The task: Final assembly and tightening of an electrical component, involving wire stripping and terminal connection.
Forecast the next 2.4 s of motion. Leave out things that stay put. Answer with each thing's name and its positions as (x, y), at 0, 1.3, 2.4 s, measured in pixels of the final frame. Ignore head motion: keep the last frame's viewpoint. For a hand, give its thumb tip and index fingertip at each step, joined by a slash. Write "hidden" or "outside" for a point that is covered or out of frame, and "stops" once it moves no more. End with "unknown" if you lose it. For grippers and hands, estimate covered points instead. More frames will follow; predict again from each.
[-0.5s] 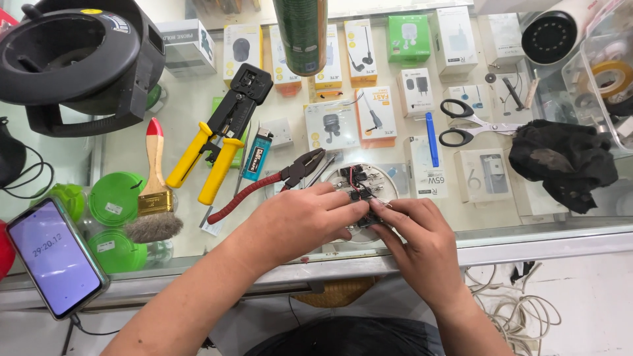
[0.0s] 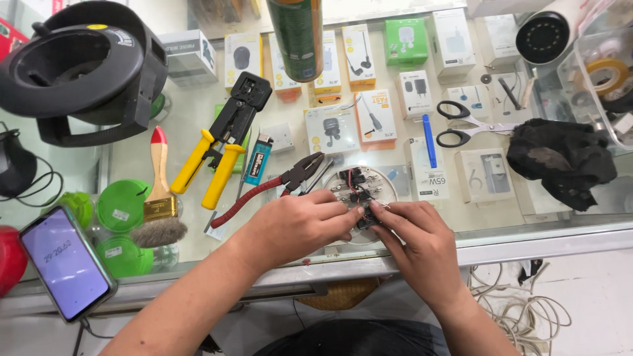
right hand: (374, 224)/(373, 204) (399, 196)/(391, 190) (375, 201)/(370, 206)

